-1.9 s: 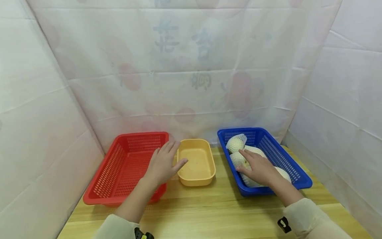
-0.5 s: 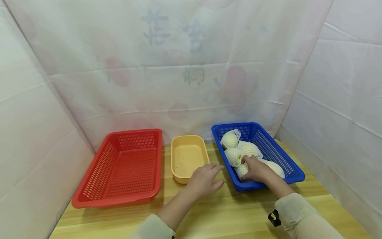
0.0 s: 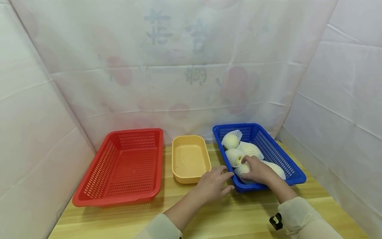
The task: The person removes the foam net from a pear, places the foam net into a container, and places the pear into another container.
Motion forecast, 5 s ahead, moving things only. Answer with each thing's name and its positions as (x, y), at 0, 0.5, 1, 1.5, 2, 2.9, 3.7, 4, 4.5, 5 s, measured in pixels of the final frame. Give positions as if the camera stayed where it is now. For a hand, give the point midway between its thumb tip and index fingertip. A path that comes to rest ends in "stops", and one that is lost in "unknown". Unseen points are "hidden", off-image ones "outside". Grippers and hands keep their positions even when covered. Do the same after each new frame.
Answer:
yellow pear: (245, 173) (245, 171) (243, 165) (241, 164) (233, 167) (206, 172) (198, 178) (198, 180) stops
white foam net: (244, 173) (244, 170) (241, 164) (239, 164) (231, 166) (205, 173) (197, 178) (198, 180) stops
left hand: (238, 183) (238, 183) (238, 180) (235, 169) (225, 168) (199, 165) (194, 170) (195, 173) stops
right hand: (246, 172) (245, 169) (244, 163) (241, 164) (233, 166) (206, 170) (198, 174) (199, 176) stops

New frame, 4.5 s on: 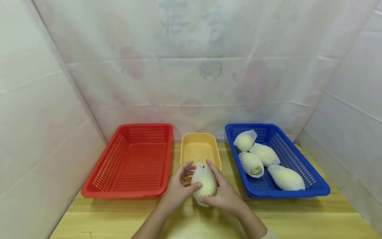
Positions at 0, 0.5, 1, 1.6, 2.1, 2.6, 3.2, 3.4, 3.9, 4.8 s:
yellow pear: (204, 185) (203, 184) (202, 185) (202, 185) (201, 187) (202, 190) (203, 194) (203, 196) stops
white foam net: (204, 185) (203, 184) (202, 184) (202, 183) (201, 186) (202, 189) (203, 193) stops
left hand: (200, 173) (201, 174) (205, 179) (205, 181) (206, 184) (207, 188) (208, 193) stops
right hand: (205, 181) (206, 180) (205, 181) (206, 181) (205, 183) (203, 190) (203, 194) (204, 193) (204, 192) (207, 194)

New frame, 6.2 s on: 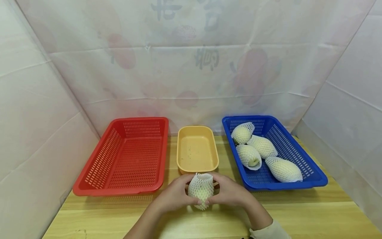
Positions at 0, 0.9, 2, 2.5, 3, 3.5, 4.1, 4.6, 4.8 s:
left hand: (206, 195) (206, 192) (207, 190) (207, 190) (208, 190) (208, 189) (207, 186) stops
right hand: (205, 192) (205, 190) (208, 184) stops

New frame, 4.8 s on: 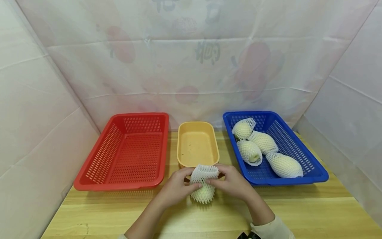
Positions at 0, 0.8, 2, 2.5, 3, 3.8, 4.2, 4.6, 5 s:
white foam net: (203, 183) (203, 179) (202, 173) (203, 171) (201, 167) (204, 166) (204, 160) (202, 145) (196, 144)
left hand: (206, 181) (204, 180) (202, 178) (203, 179) (200, 175) (208, 182) (209, 181) (208, 185) (209, 186)
right hand: (208, 181) (208, 181) (209, 179) (209, 177) (210, 175) (214, 171) (216, 165) (214, 150) (206, 145)

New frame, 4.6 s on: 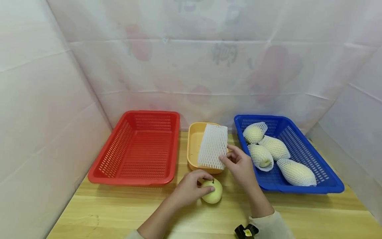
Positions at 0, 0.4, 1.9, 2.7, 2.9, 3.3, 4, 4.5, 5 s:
white foam net: (213, 147) (206, 145) (199, 153) stops
right hand: (225, 152) (216, 146) (198, 163) (199, 160) (199, 161) (206, 161) (213, 186) (214, 184) (213, 176)

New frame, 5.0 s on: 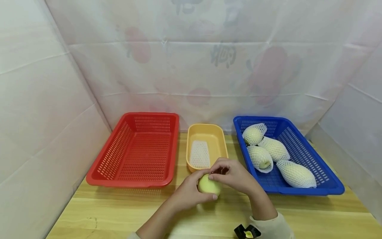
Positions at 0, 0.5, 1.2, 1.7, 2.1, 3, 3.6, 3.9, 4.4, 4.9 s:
yellow pear: (209, 187) (200, 170) (177, 157) (160, 157) (159, 159) (158, 167) (158, 169) stops
left hand: (220, 185) (206, 166) (182, 153) (166, 156) (165, 158) (164, 170) (164, 171) (162, 169) stops
right hand: (212, 178) (210, 167) (180, 159) (162, 160) (163, 161) (163, 173) (164, 177) (164, 177) (166, 176) (184, 169)

